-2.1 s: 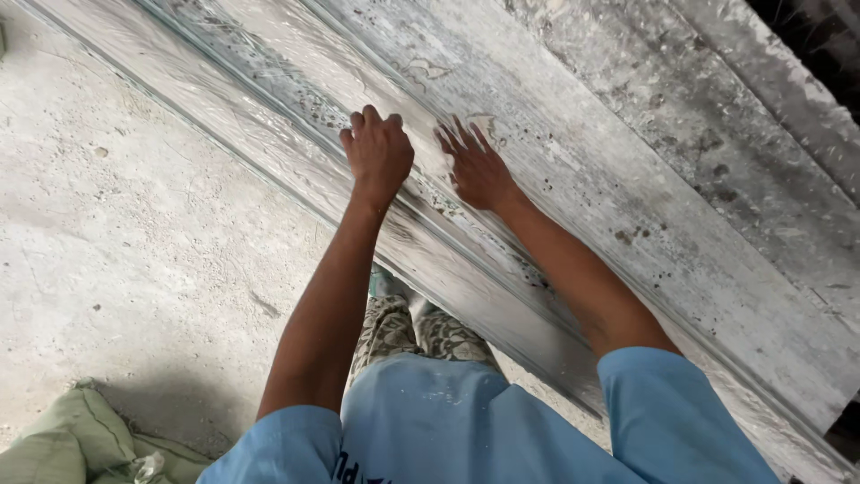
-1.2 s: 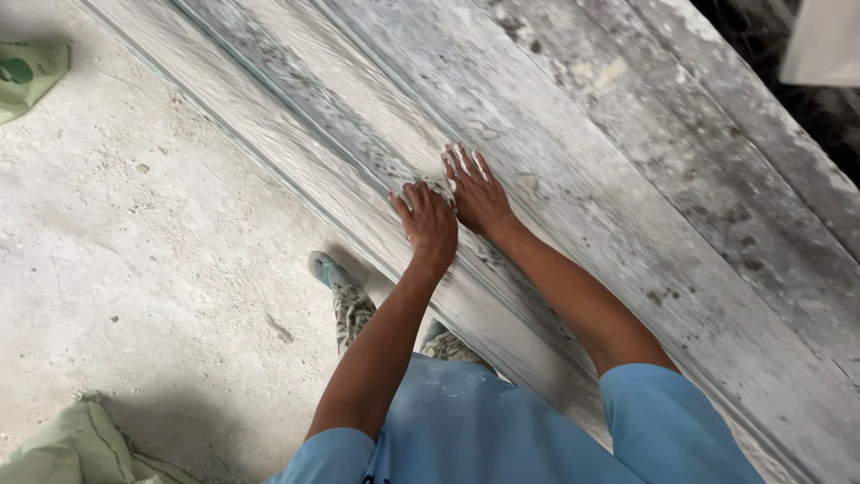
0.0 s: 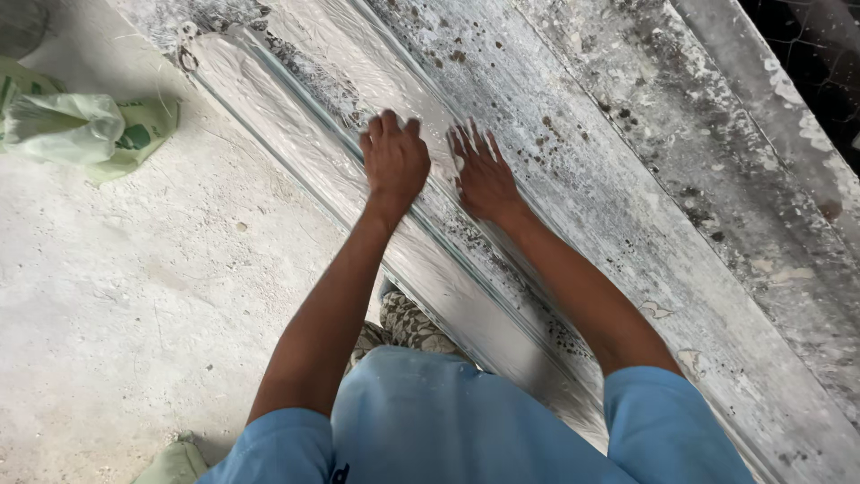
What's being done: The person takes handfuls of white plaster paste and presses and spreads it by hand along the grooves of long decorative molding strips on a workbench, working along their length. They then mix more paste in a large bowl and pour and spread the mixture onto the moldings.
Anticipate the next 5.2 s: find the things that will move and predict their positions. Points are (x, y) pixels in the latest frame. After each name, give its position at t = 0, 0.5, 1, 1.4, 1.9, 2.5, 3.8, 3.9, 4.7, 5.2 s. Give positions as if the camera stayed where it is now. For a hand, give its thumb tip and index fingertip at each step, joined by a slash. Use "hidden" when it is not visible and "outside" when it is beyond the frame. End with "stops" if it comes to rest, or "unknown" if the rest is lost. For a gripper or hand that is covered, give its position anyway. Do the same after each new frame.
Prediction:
left hand: (416, 135)/(415, 122) (445, 226)/(434, 198) (389, 149)/(375, 127) (340, 85)/(324, 61) outside (359, 7)/outside outside outside outside outside
right hand: (456, 186)/(450, 130) (482, 223)/(478, 176) (388, 117)/(382, 63) (335, 59)/outside (298, 5)/outside (382, 94)/(410, 48) (705, 443)/(738, 420) (720, 464)/(751, 441) outside outside

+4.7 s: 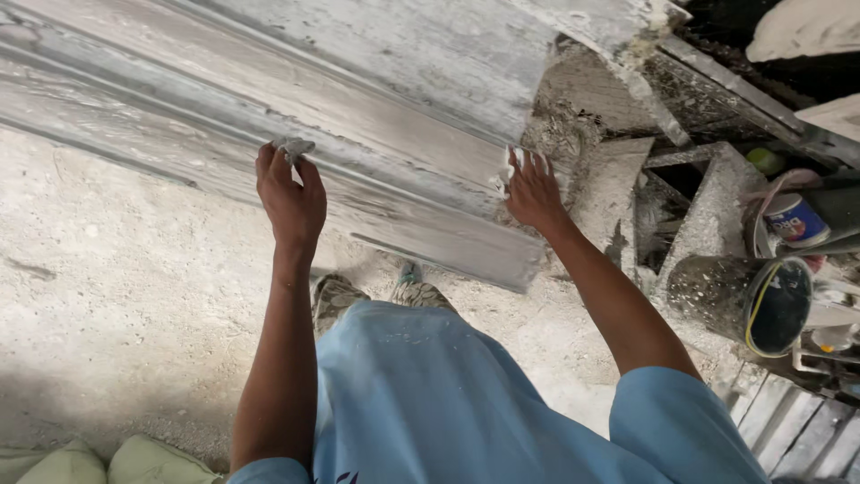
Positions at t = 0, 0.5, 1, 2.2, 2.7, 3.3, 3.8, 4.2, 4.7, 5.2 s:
left hand: (299, 161)/(309, 145) (340, 180)/(344, 165) (297, 181)/(300, 164) outside outside outside outside outside outside outside
right hand: (506, 188)/(513, 150) (541, 207)/(547, 178) (498, 189)/(486, 151) outside outside outside outside outside outside outside

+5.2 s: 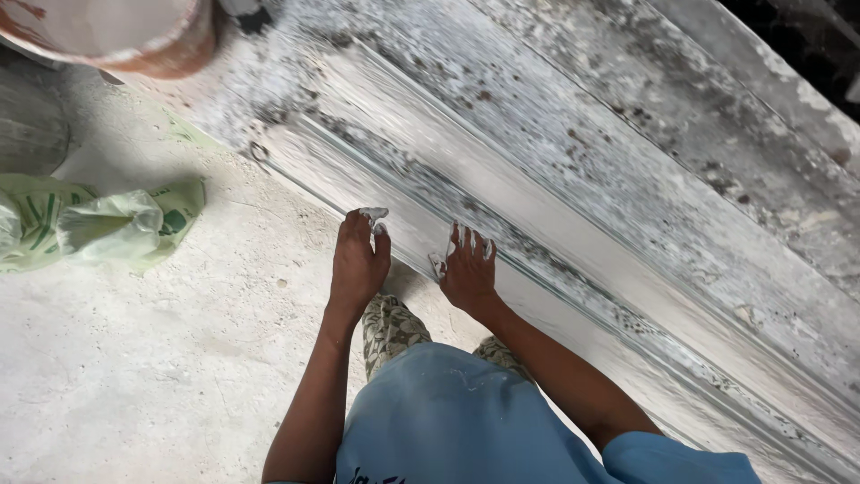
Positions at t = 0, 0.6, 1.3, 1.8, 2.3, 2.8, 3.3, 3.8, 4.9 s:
left hand: (381, 230)/(377, 212) (581, 421)/(581, 405) outside outside outside outside outside outside (384, 336)/(369, 330)
right hand: (443, 267)/(456, 230) (597, 364)/(605, 351) (757, 451)/(780, 426) outside outside outside outside/(829, 478) (709, 427)/(716, 401) (378, 214)/(377, 184)

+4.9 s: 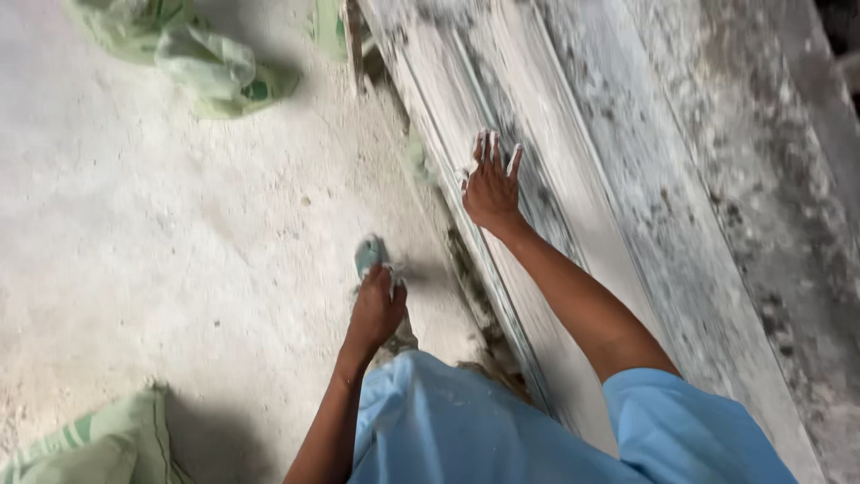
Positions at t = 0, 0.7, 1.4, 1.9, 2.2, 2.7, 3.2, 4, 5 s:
left hand: (404, 276)/(394, 262) (358, 177)/(361, 168) (434, 176)/(446, 162) (503, 219)/(507, 211) (486, 218)/(495, 213) (495, 235)/(494, 228) (534, 242)/(532, 238) (692, 442)/(696, 430) (670, 432)/(676, 412)
right hand: (463, 173)/(476, 148) outside (566, 271)/(567, 269) (532, 281)/(541, 279) (518, 316)/(530, 308) (482, 303)/(521, 280) (566, 343)/(596, 317) outside outside

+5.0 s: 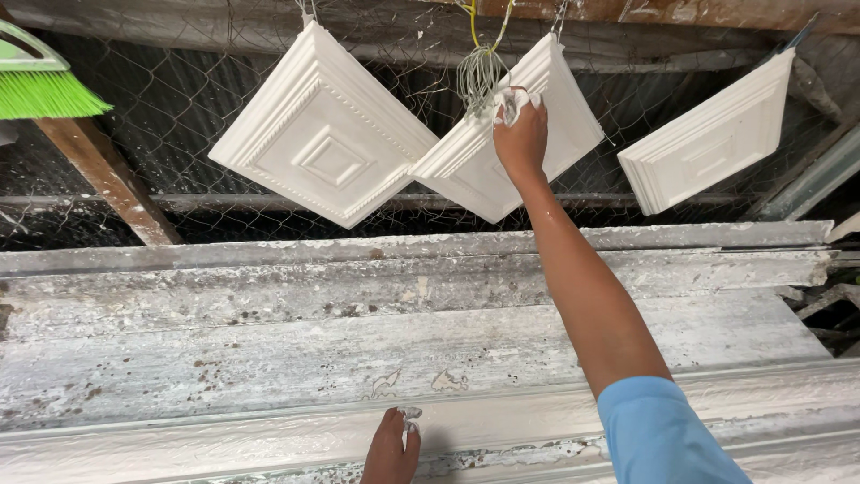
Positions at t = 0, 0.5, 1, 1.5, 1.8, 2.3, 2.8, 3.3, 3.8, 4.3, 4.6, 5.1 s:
bent wire hook: hidden hidden hidden (418, 319) (277, 445) outside outside outside outside outside outside outside
bent wire hook: hidden hidden hidden (422, 318) (281, 442) outside outside outside outside outside outside outside
left hand: (414, 428)/(404, 412) (417, 433)/(411, 418) (404, 454)/(403, 444) (361, 470)/(361, 453) outside/(270, 473) outside outside outside outside outside outside outside
right hand: (501, 109)/(508, 95) (511, 69)/(522, 54) (550, 102)/(558, 92) (419, 331)/(416, 323) (314, 457)/(311, 451) outside outside outside outside outside outside outside

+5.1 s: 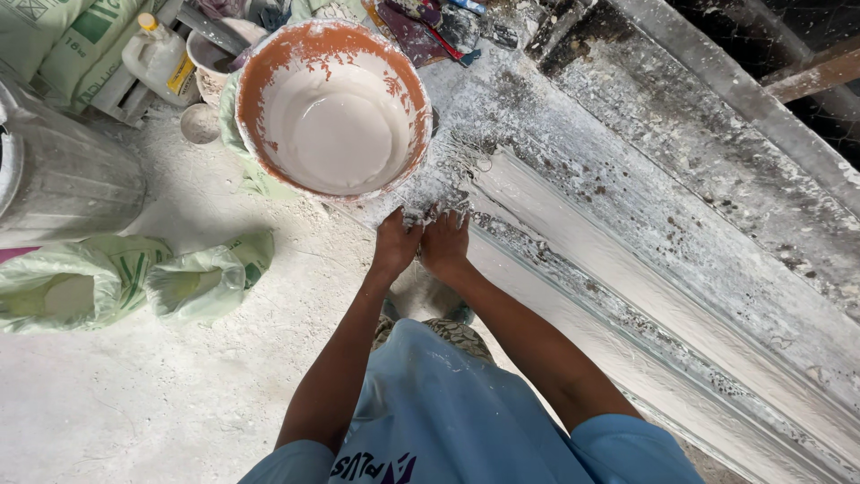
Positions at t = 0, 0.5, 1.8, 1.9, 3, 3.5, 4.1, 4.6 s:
bent wire hook: (422, 218) (423, 225) (438, 236) stops
left hand: (424, 217)/(413, 206) (417, 208)/(408, 189) (420, 246)/(420, 237) (428, 265)/(434, 257) (482, 299)/(474, 284) (448, 269)/(445, 249) (445, 268)/(440, 252) (501, 309)/(496, 291)
right hand: (419, 246)/(431, 213) (435, 233)/(434, 213) (459, 253)/(462, 240) (459, 255)/(457, 244) (563, 320)/(569, 306) (456, 272)/(468, 239) (458, 274)/(491, 247) (535, 327)/(550, 308)

